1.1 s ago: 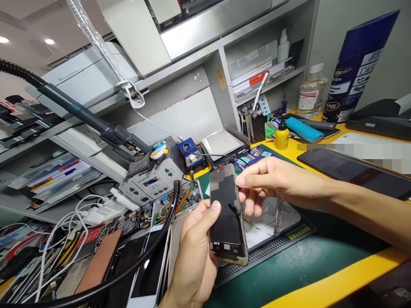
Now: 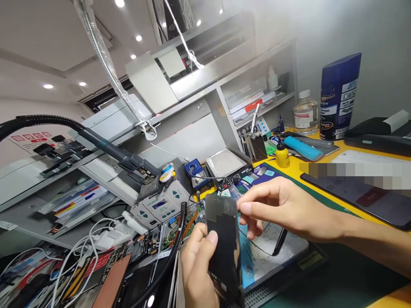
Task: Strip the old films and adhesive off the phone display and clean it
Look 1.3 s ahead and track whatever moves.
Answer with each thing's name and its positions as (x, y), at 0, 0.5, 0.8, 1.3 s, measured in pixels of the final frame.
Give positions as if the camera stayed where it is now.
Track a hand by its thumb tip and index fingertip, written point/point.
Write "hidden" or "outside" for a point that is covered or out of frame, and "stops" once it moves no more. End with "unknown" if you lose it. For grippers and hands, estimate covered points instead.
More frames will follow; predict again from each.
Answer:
phone display panel: (225, 248) (200, 252) (206, 252) (207, 251)
left hand: (214, 227)/(220, 240) (208, 231)/(218, 265) (215, 236)/(218, 272) (215, 239)/(220, 273)

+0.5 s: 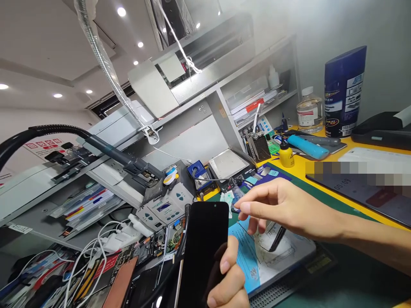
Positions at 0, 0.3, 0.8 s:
left hand: (211, 234)/(222, 269) (218, 239)/(222, 276) (218, 242)/(224, 277)

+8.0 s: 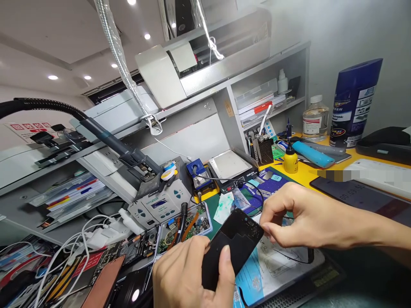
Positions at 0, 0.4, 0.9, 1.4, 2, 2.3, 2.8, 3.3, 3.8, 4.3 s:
phone display panel: (230, 248) (228, 247) (222, 251) (230, 270) (247, 287) stops
thin black display bezel frame: (286, 246) (287, 242) (298, 192) (292, 216) (326, 230) (286, 206) (249, 221) (246, 234) (237, 206) (234, 194)
left hand: (216, 248)/(214, 255) (216, 244)/(213, 254) (210, 228)/(203, 254) (222, 239)/(216, 263) (229, 247)/(219, 270) (222, 231)/(223, 241) (255, 245)/(258, 255) (222, 231)/(235, 237) (215, 220)/(221, 219) (212, 224)/(220, 233)
right hand: (270, 232)/(270, 242) (269, 228)/(270, 240) (273, 178)/(274, 186) (276, 198)/(261, 187) (299, 213)/(289, 209) (272, 182)/(256, 169) (257, 197)/(245, 182) (262, 197)/(263, 197) (259, 182)/(260, 180) (257, 192)/(256, 189)

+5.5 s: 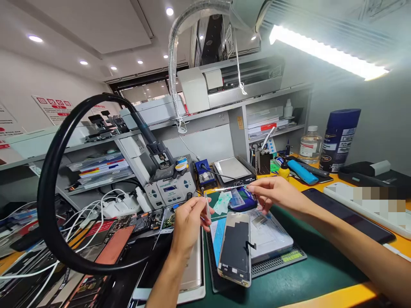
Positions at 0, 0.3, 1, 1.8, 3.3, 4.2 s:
thin black display bezel frame: (228, 197) (228, 197) (225, 201) (240, 232) (235, 243) (232, 248)
left hand: (206, 199)/(212, 202) (211, 200)/(211, 207) (208, 202)/(209, 208) (223, 255)/(222, 265) (222, 259)/(218, 280) (233, 284)/(222, 257)
right hand: (247, 188)/(248, 193) (247, 188)/(247, 193) (244, 199)/(239, 199) (238, 203)/(241, 209) (234, 205)/(235, 213) (234, 210)/(232, 213)

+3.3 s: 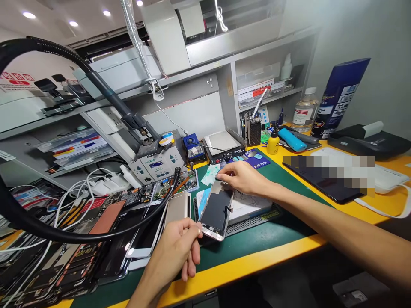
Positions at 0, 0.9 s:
left hand: (204, 222)/(201, 238) (213, 240)/(204, 220)

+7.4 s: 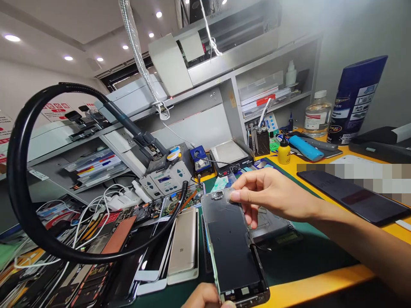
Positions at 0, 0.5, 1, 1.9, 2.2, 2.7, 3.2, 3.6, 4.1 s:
phone display panel: (232, 246) (229, 243) (234, 251) (227, 212) (227, 212) (226, 214) (226, 218) (236, 221) (221, 211)
thin black display bezel frame: (235, 248) (232, 245) (236, 254) (228, 214) (228, 214) (226, 215) (227, 220) (241, 222) (247, 201)
right hand: (231, 199)/(235, 202) (233, 209)/(244, 215) (235, 212)/(246, 220) (231, 193)/(238, 203) (231, 194)/(236, 203) (231, 196)/(238, 206) (229, 196)/(236, 207) (227, 188)/(234, 198) (238, 171)/(235, 173)

